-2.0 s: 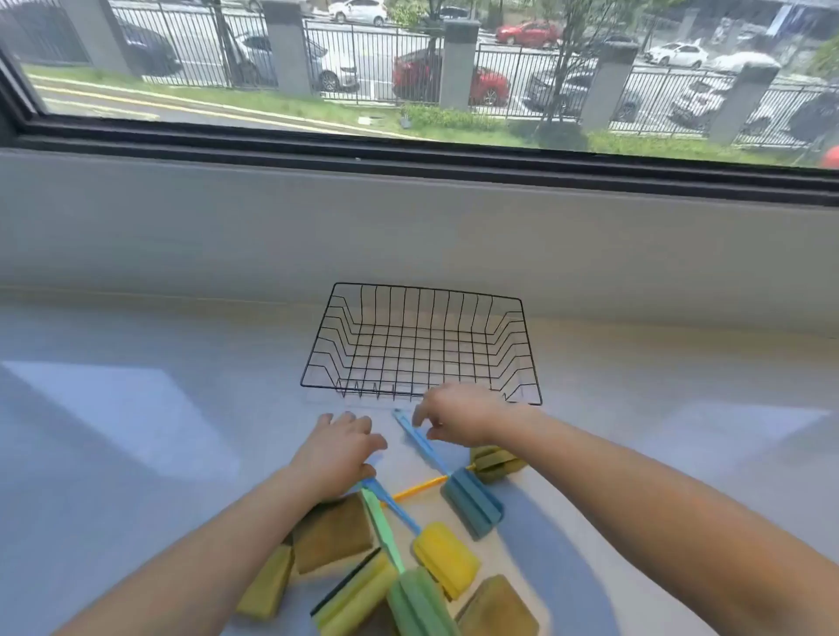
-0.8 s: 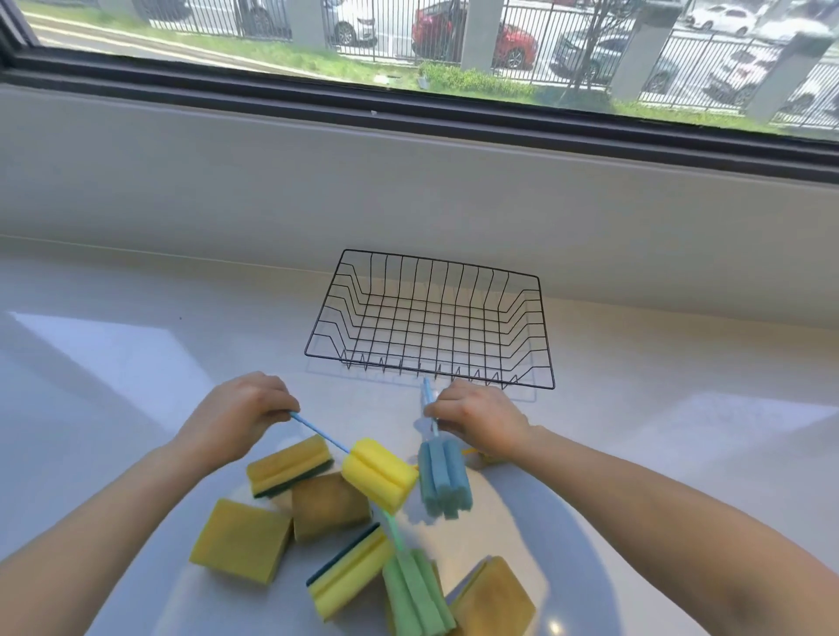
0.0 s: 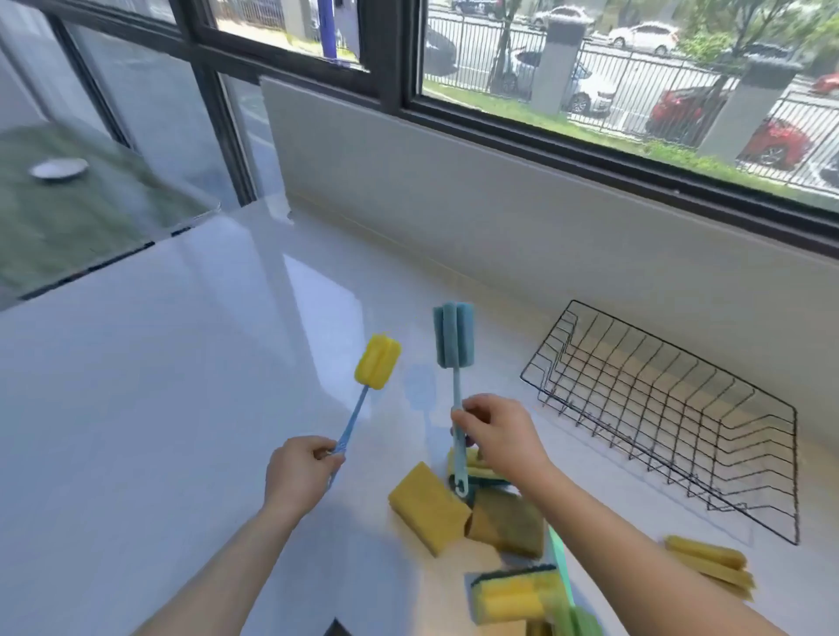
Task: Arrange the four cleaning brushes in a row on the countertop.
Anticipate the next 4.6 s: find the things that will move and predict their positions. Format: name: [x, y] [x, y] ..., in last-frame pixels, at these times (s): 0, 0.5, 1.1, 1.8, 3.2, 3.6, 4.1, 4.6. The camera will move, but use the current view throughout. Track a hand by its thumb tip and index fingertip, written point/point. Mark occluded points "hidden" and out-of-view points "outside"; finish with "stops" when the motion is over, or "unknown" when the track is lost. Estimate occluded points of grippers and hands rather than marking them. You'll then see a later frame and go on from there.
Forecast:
yellow sponge brush with blue handle: [368, 384] [342, 395] [345, 392] stops
blue sponge brush with light blue handle: [456, 368] [391, 398] [378, 398] [402, 396] stops
green sponge brush with green handle: [572, 606] [572, 606] [572, 606] [572, 606] [547, 373] [416, 348] [296, 382] [315, 393]
ochre sponge brush with orange handle: [682, 553] [682, 553] [682, 553] [650, 550] [666, 502] [520, 402] [443, 402] [425, 395]
left hand: [341, 459]/[346, 458] [339, 458]/[336, 457] [334, 452]/[328, 440] [560, 518]/[592, 523] [535, 413]/[549, 407] [409, 391]/[413, 404] [290, 420]/[286, 443] [302, 431]/[302, 441]
right hand: [456, 413]/[455, 425] [389, 427]/[395, 439] [380, 424]/[388, 435] [641, 551]/[633, 553] [645, 530]/[648, 531] [511, 434]/[515, 434] [439, 420]/[446, 431] [423, 419]/[427, 427]

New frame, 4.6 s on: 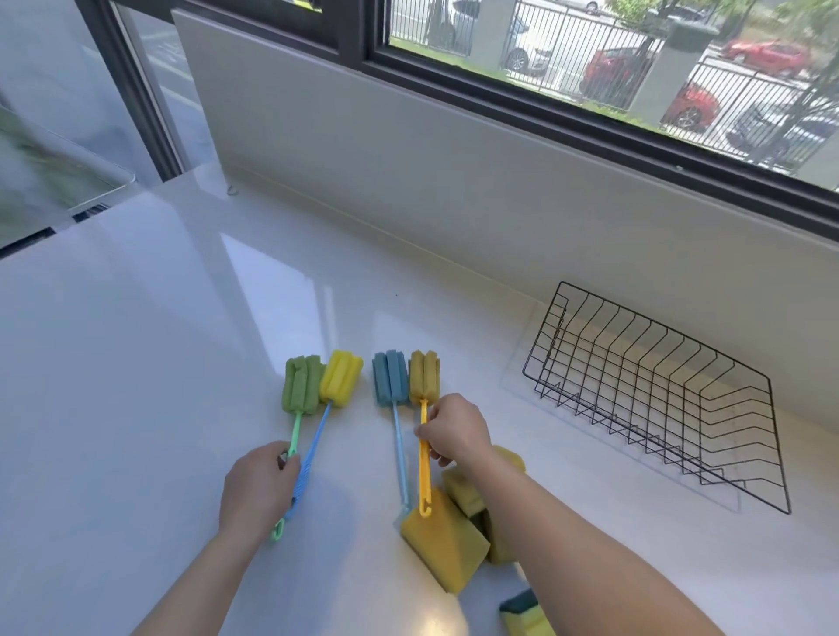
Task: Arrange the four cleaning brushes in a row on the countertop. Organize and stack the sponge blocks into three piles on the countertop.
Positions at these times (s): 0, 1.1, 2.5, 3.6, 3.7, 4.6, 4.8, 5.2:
yellow sponge block with green pad: outside outside outside outside outside outside [733, 629] [815, 623]
bright yellow sponge block with green pad: [527, 616] [527, 616] [527, 616] [571, 595] [589, 594] [607, 616] stops
left hand: [287, 460]/[290, 473] [336, 467]/[305, 441] [337, 463]/[320, 428] [585, 635]/[590, 569] outside/[624, 613] outside/[702, 611] outside/[752, 600] outside/[803, 601]
right hand: [426, 430]/[431, 438] [423, 409]/[424, 415] [450, 410]/[450, 403] outside outside outside outside outside/[832, 608]

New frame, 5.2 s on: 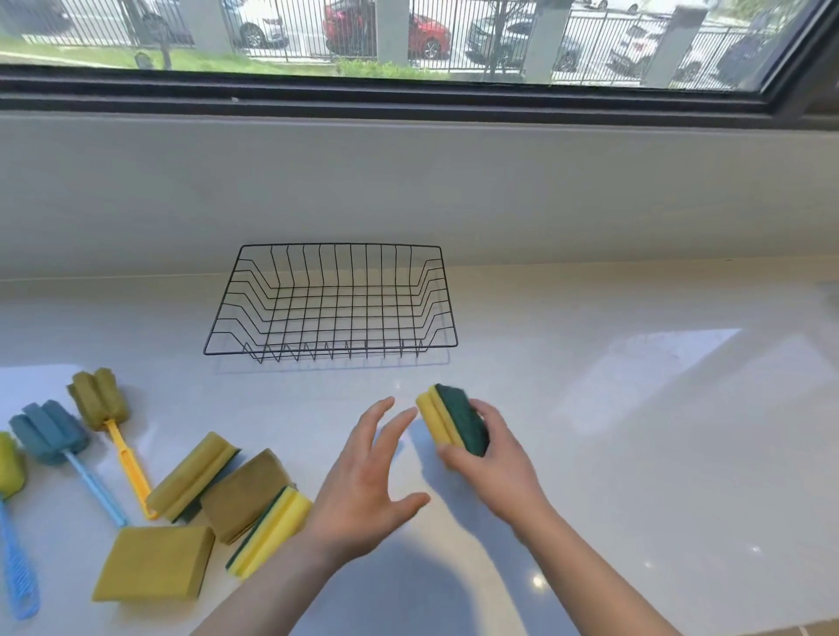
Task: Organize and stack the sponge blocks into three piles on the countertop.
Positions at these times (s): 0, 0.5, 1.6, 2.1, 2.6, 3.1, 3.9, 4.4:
yellow sponge block with green pad: [452, 421] [464, 427] [483, 402] stops
bright yellow sponge block with green pad: [270, 532] hidden [361, 471] [404, 432] [377, 453] [388, 446] [388, 446] [390, 427]
brownish sponge block with green pad: [245, 494] [245, 494] [245, 494] [258, 487] [271, 479] [328, 461] [386, 448] [419, 410]
yellow sponge block with green pad: [153, 564] [153, 564] [153, 564] [153, 564] [153, 564] [153, 564] [172, 561] [233, 531]
left hand: [426, 496]/[414, 416] [330, 525]/[318, 481] [354, 440]/[348, 433] [296, 484]/[288, 453] [269, 514]/[270, 461] [324, 457]/[330, 437] [188, 609]/[181, 542] [205, 616]/[225, 543]
right hand: [442, 443]/[464, 402] [459, 458]/[492, 404] [413, 463]/[428, 424] [403, 466]/[417, 418] [371, 485]/[381, 445] [317, 488]/[339, 441] [369, 499]/[401, 433] [396, 453]/[434, 403]

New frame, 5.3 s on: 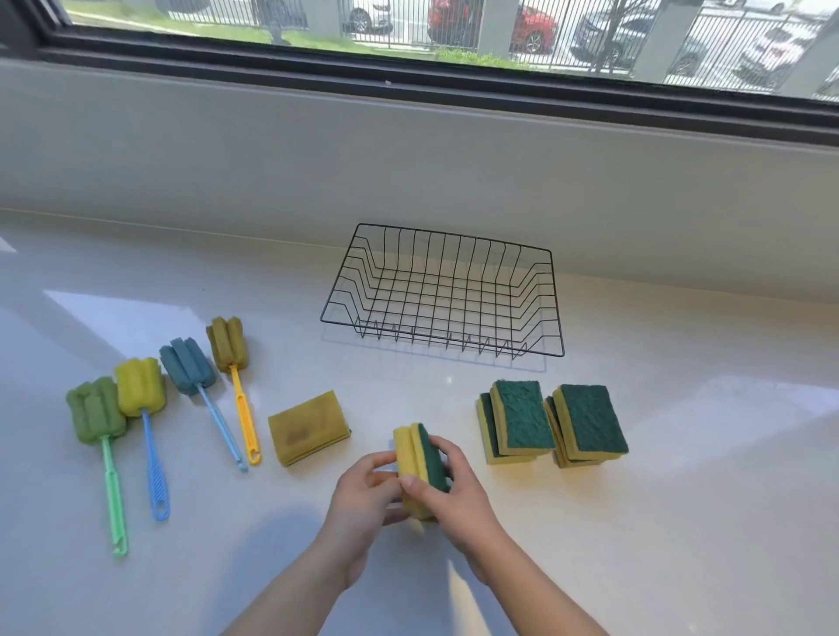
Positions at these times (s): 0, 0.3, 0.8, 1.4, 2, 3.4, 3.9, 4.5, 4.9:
yellow sponge block with green pad: [570, 450] [570, 450] [570, 450] [570, 450] [570, 450] [570, 450] [560, 472] [551, 468] [551, 468]
yellow sponge block with green pad: [590, 421] [590, 421] [590, 421] [590, 421] [590, 421] [590, 421] [575, 432] stops
bright yellow sponge block with green pad: [497, 439] [497, 439] [497, 439] [497, 439] [491, 433] [526, 458] [526, 458] [526, 458] [507, 459]
yellow sponge block with green pad: [421, 469] [438, 461] [449, 463] [388, 434] [427, 432] [473, 411] [477, 412] [481, 415] [479, 421]
dark yellow sponge block with green pad: [309, 428] [325, 422] [388, 452] [372, 474] [420, 474] [467, 452] [471, 455] stops
left hand: [414, 487]/[411, 461] [328, 451]/[331, 393] [359, 449]/[354, 418] [356, 439]/[374, 428] [418, 423]/[404, 407] [470, 409]/[470, 380] [476, 410]/[473, 380] [481, 473]/[488, 365] [465, 458]/[478, 397]
right hand: [402, 481]/[421, 441] [423, 481]/[450, 431] [434, 482]/[463, 432] [370, 460]/[406, 400] [511, 427]/[519, 380] [580, 374]/[596, 351] [577, 410]/[580, 415] [515, 465]/[519, 366] [514, 472]/[513, 404]

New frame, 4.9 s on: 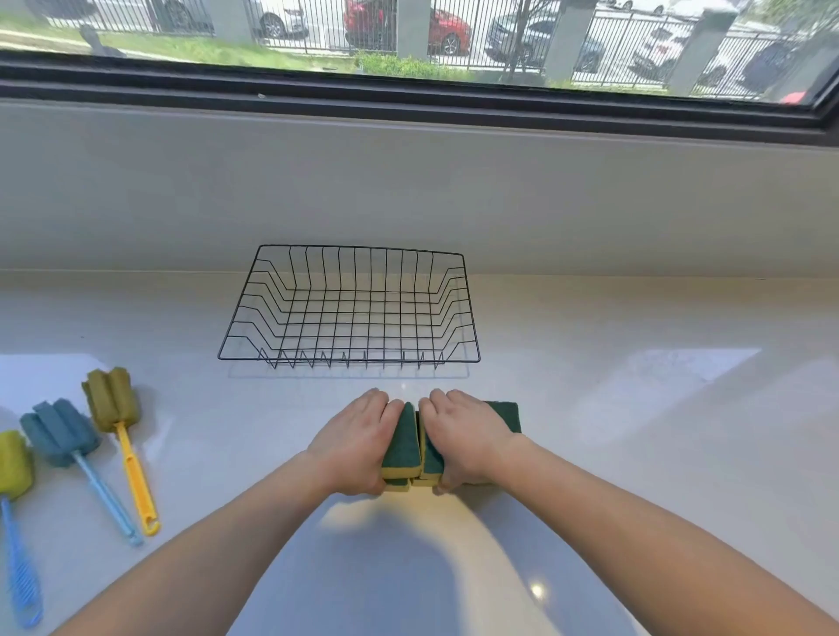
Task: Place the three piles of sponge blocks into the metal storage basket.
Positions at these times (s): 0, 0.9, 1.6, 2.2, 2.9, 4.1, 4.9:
yellow sponge block with green pad: [490, 469] [490, 469] [490, 469] [490, 469] [490, 469] [482, 471] [440, 381]
yellow sponge block with green pad: [503, 420] [503, 420] [503, 420] [503, 420] [503, 420] [489, 436] [440, 341]
bright yellow sponge block with green pad: [426, 481] [360, 374] [334, 299] [336, 304] [352, 314] stops
brownish sponge block with green pad: [437, 445] [382, 361] [348, 287] [342, 287] [353, 279] stops
yellow sponge block with green pad: [400, 442] [321, 356] [304, 290] [312, 281] [305, 276] stops
dark yellow sponge block with green pad: [397, 483] [330, 398] [303, 324] [316, 313] [299, 311] stops
left hand: [388, 484]/[397, 417] [338, 398]/[320, 323] [309, 318]/[304, 261] [311, 310]/[308, 248] [318, 305]/[302, 248] [488, 454]/[481, 432] [431, 346]/[422, 321]
right hand: [439, 490]/[433, 419] [383, 397]/[385, 338] [350, 315]/[348, 271] [343, 315]/[336, 259] [348, 316]/[354, 262] [488, 431]/[498, 426] [436, 334]/[444, 327]

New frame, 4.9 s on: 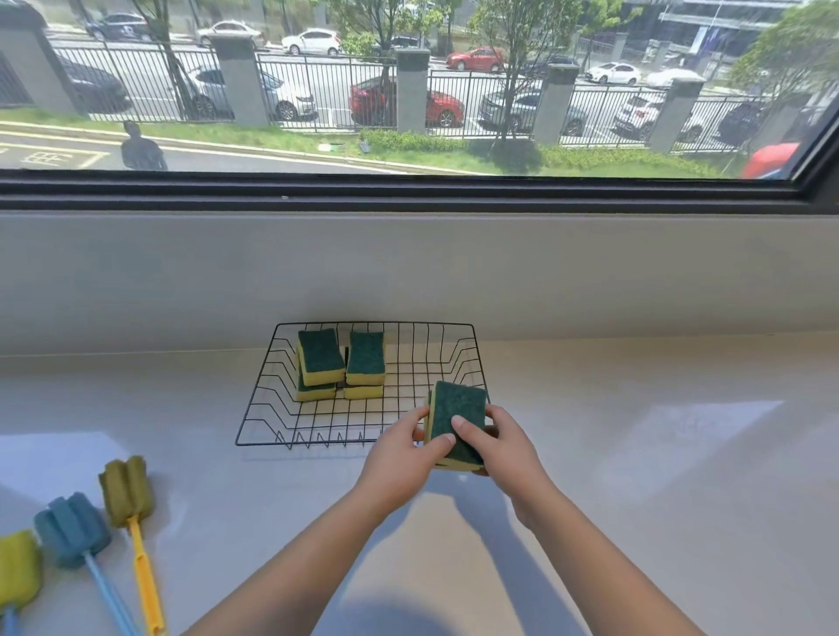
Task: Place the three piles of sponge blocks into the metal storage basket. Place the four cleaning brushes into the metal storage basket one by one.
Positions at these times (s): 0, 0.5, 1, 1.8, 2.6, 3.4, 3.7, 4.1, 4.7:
blue sponge brush with light blue handle: [87, 555] [87, 555] [87, 555] [87, 555] [87, 555] [87, 555] [87, 555] [106, 538] [157, 498]
ochre sponge brush with orange handle: [132, 521] [132, 521] [132, 521] [132, 521] [132, 521] [132, 521] [151, 516] [174, 498] [240, 464]
yellow sponge block with green pad: [458, 459] [424, 383] [416, 391] [406, 386] stops
yellow sponge block with green pad: [458, 421] [427, 349] [418, 357] [411, 357] stops
left hand: [450, 430]/[439, 402] [418, 350]/[409, 335] [407, 353]/[398, 333] [363, 374]/[356, 342] [230, 473]/[215, 437] [96, 580]/[78, 580] [117, 578]/[100, 581] [108, 586]/[108, 571] [125, 554]/[134, 529]
right hand: [454, 417]/[461, 408] [418, 346]/[435, 341] [413, 351]/[422, 358] [417, 356]/[440, 339] [267, 438]/[286, 406] [127, 547]/[149, 533] [126, 546]/[147, 543] [163, 534]/[167, 533] [220, 506]/[230, 512]

